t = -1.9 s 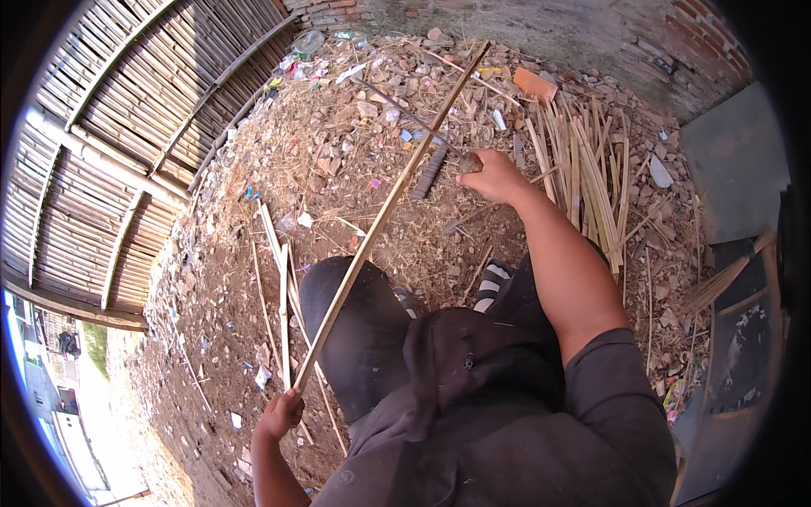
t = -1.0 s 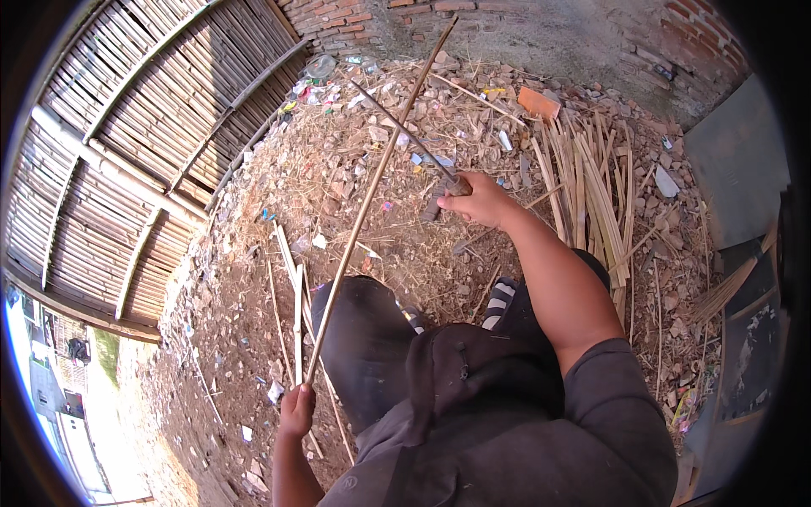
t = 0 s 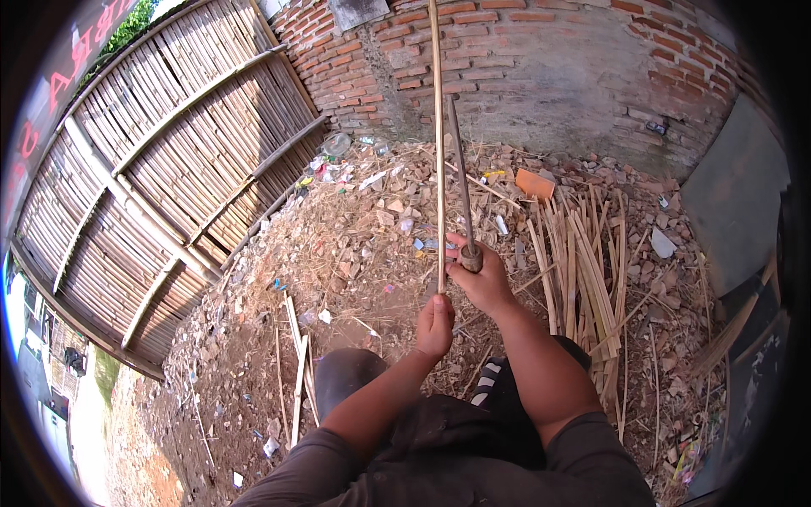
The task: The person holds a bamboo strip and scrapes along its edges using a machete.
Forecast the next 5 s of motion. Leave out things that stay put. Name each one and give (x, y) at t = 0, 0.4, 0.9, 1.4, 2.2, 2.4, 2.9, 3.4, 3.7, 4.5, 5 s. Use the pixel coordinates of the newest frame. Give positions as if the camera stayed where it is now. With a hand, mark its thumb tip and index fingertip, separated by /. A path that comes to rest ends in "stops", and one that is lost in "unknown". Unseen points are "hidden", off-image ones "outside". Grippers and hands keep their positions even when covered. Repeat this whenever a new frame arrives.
long bamboo strip: (440, 152) (416, 165) (365, 189) (286, 262) (346, 340) (357, 360) (368, 363) (367, 368) (364, 372) (356, 361) (353, 364)
machete with wooden handle: (463, 181) (468, 184) (446, 194) (393, 252) (374, 321) (368, 340) (388, 306) (407, 272) (373, 341) (361, 337) (359, 347)
left hand: (434, 294)/(449, 313) (455, 306)/(466, 319) (428, 304)/(396, 275) (243, 240)/(232, 197) (312, 418)/(307, 432) (319, 429)/(314, 440) (326, 431)/(319, 439) (325, 433)/(317, 439) (323, 434)/(315, 441) (324, 433)/(319, 439) (327, 429)/(321, 437)
right hand: (449, 263)/(450, 239) (444, 268)/(446, 253) (441, 283)/(448, 273) (432, 317)/(429, 304) (430, 331)/(435, 316) (426, 342)/(430, 330) (440, 325)/(442, 316) (451, 304)/(453, 295) (438, 335)/(432, 325) (425, 339)/(423, 331) (422, 346)/(419, 338)

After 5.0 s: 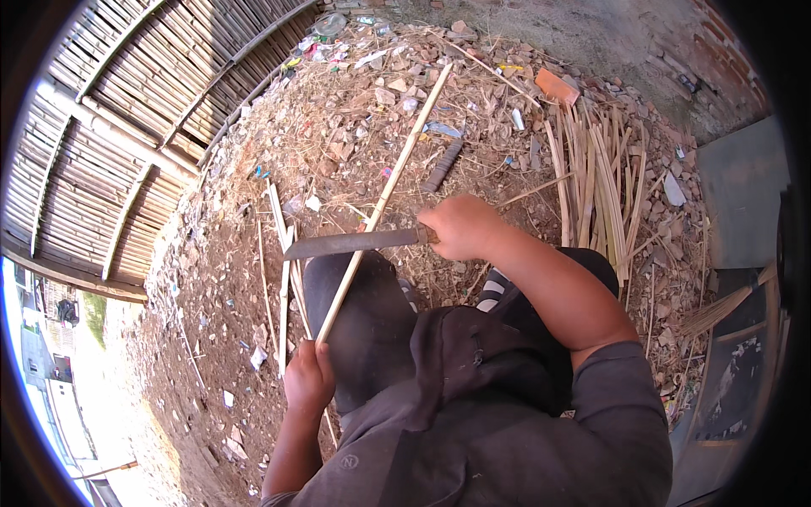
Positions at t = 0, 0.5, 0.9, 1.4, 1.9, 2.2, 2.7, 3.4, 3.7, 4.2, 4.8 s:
machete with wooden handle: (362, 241) (365, 229) (376, 201) (371, 193) (375, 195) (390, 194) (390, 186) (384, 184) (398, 195) (396, 175) (377, 190)
left hand: (324, 345)/(317, 354) (326, 344)/(318, 353) (324, 343)/(318, 352) (322, 346)/(317, 355) (320, 349)/(316, 358) (316, 352)/(314, 362) (312, 352)/(311, 364) (313, 356)/(314, 369) (313, 356)/(313, 370) stops
right hand: (438, 243)/(436, 233) (443, 237)/(436, 225) (450, 225)/(446, 212) (446, 219)/(443, 206) (449, 218)/(446, 207) (456, 221)/(450, 211) (456, 211)/(452, 201) (446, 221)/(450, 201) (465, 206)/(475, 189) (466, 198)/(468, 187) (449, 216)/(451, 207)

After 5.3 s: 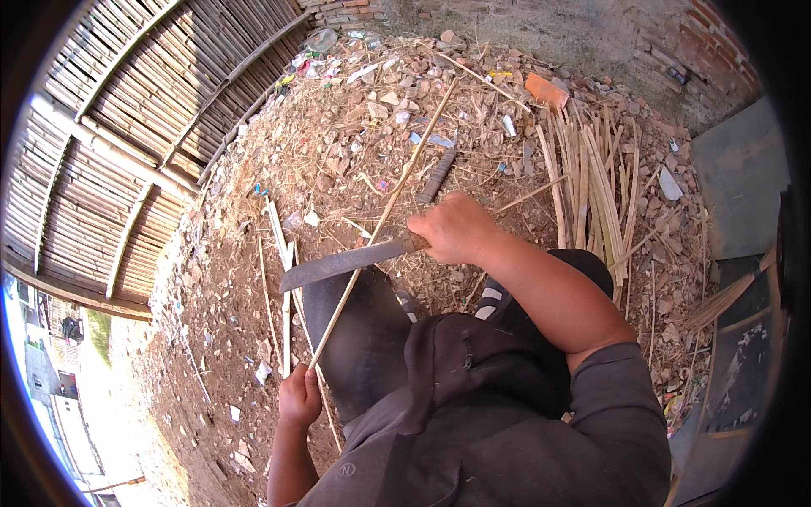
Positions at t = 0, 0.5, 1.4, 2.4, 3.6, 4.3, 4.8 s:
machete with wooden handle: (355, 259) (381, 192) (392, 189) (442, 125) (396, 197) (446, 124) (496, 152)
left hand: (311, 370)/(311, 381) (305, 374)/(305, 385) (297, 383)/(297, 384) (290, 384)/(287, 391) (295, 384)/(290, 388) (289, 385)/(284, 392) (288, 397)/(285, 405)
right hand: (436, 232)/(435, 223) (459, 208)/(459, 196) (466, 207)/(468, 197) (492, 177)/(494, 170) (475, 208)/(476, 197) (500, 177)/(503, 168) (512, 162)/(517, 156)

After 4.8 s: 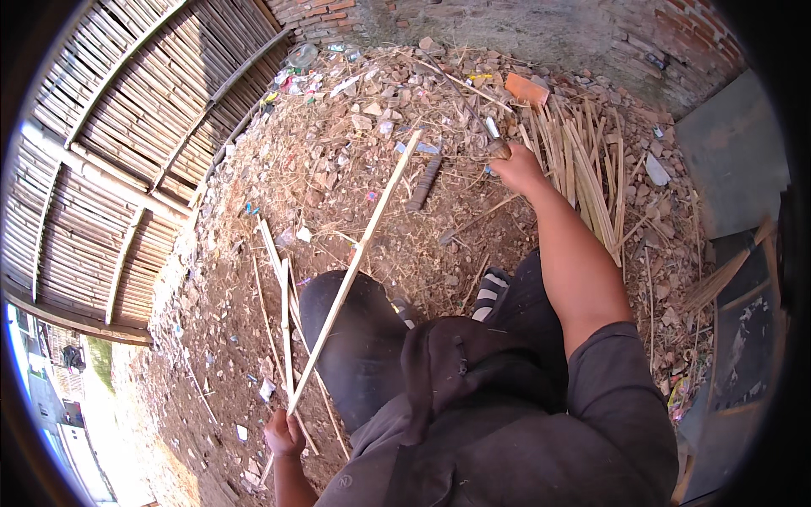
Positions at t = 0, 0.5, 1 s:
machete with wooden handle: (476, 155) (368, 215) (362, 223)
left hand: (291, 412)/(289, 420) (299, 399)/(296, 407) (308, 395)/(302, 398)
right hand: (493, 163)/(497, 157) (449, 209)/(451, 197) (443, 221)/(441, 208)

